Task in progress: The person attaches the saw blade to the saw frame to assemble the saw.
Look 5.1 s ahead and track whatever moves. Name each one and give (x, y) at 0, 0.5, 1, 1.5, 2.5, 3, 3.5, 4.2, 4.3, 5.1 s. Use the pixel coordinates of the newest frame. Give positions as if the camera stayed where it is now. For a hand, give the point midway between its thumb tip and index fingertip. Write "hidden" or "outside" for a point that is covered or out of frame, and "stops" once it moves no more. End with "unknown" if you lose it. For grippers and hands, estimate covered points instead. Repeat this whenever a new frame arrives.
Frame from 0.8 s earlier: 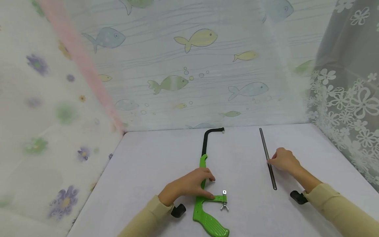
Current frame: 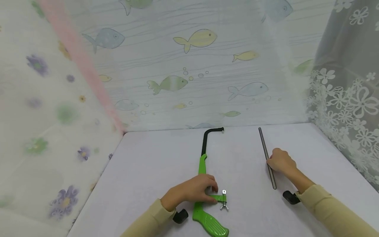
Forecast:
gray metal saw blade: (267, 158) (267, 157) (267, 157) (267, 157) (259, 159) (254, 159) (250, 160) (245, 160) (244, 160) (241, 161)
right hand: (270, 161) (270, 160) (268, 161) (268, 160) (260, 163) (254, 164) (250, 165) (245, 165) (244, 165) (240, 165)

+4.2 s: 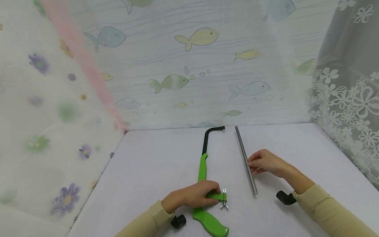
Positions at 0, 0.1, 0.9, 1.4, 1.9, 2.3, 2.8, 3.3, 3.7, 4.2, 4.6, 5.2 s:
gray metal saw blade: (246, 160) (245, 160) (242, 160) (240, 161) (237, 161) (236, 160) stops
right hand: (246, 165) (245, 165) (241, 165) (239, 166) (237, 166) (236, 165) (235, 163) (235, 162) (235, 162) (235, 164) stops

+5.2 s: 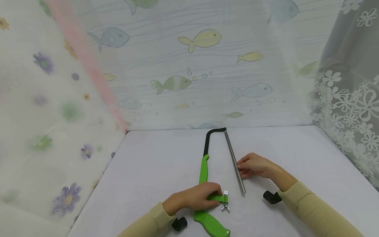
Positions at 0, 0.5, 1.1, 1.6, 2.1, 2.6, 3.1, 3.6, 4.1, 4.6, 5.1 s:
gray metal saw blade: (235, 161) (231, 161) (228, 161) stops
right hand: (235, 167) (231, 168) (226, 168) (225, 169) (224, 169) (227, 171) (228, 194) (228, 215) (227, 214) (227, 214) (230, 212)

